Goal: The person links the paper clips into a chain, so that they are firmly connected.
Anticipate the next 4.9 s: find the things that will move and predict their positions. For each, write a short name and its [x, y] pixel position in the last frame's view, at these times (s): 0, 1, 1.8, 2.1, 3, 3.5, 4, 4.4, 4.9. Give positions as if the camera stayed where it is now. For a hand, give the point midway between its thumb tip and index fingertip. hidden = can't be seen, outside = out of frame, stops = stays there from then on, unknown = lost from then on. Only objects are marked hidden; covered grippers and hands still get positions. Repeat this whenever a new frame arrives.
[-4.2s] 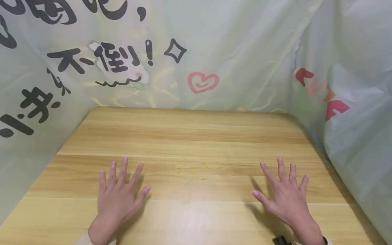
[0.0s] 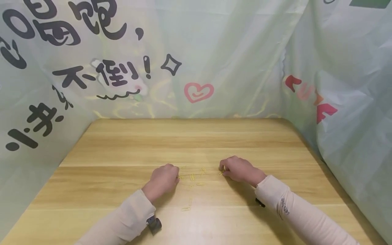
yellow paper clip: [180, 178] [180, 178] [180, 176] [180, 173] [183, 165] [188, 162] stops
yellow paper clip: [221, 171] [221, 172] [221, 169] [220, 168] [217, 162] [212, 162] [208, 162] [205, 160] [203, 160]
left hand: [179, 182] [177, 181] [179, 179] [181, 176] [187, 167] [190, 164] [190, 163] [191, 162] [192, 160]
right hand: [225, 174] [228, 175] [233, 170] [229, 168] [221, 162] [215, 162] [212, 162] [209, 161] [208, 161]

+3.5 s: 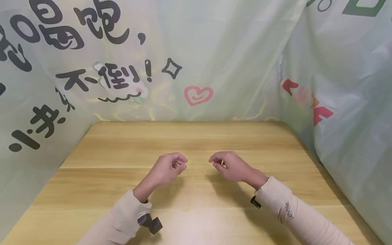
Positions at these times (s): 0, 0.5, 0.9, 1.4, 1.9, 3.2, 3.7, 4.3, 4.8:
yellow paper clip: [188, 163] [189, 161] [191, 160] [190, 161] [187, 163] [189, 160] [192, 158] stops
yellow paper clip: [211, 163] [208, 163] [205, 161] [203, 161] [202, 160] [202, 158] [199, 155] stops
right hand: [215, 163] [211, 163] [209, 162] [208, 162] [207, 161] [207, 159] [205, 156] stops

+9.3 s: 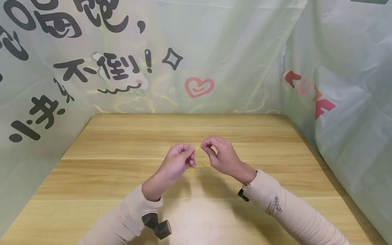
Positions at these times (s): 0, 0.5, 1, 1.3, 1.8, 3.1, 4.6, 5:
yellow paper clip: [200, 147] [201, 149] [201, 150] [201, 150] [200, 151] [200, 148] [198, 153] [197, 155]
right hand: [206, 147] [206, 149] [206, 150] [206, 151] [207, 149] [206, 149] [208, 157] [209, 164]

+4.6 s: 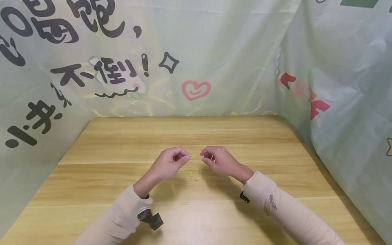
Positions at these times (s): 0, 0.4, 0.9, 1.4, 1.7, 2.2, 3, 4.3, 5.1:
yellow paper clip: [201, 167] [201, 167] [201, 168] [203, 167] [203, 164] [206, 156] [202, 153] [198, 151] [197, 152]
right hand: [205, 159] [206, 166] [205, 171] [212, 169] [211, 163] [210, 157] [206, 154] [204, 150] [202, 149]

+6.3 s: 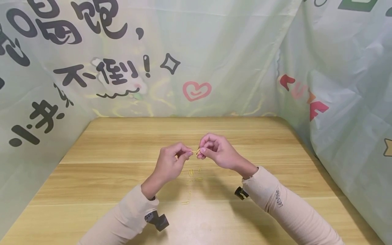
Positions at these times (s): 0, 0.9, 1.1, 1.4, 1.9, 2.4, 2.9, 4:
right hand: [203, 150] [200, 154] [200, 151] [198, 152] [204, 148] [201, 149] [201, 151] [203, 165]

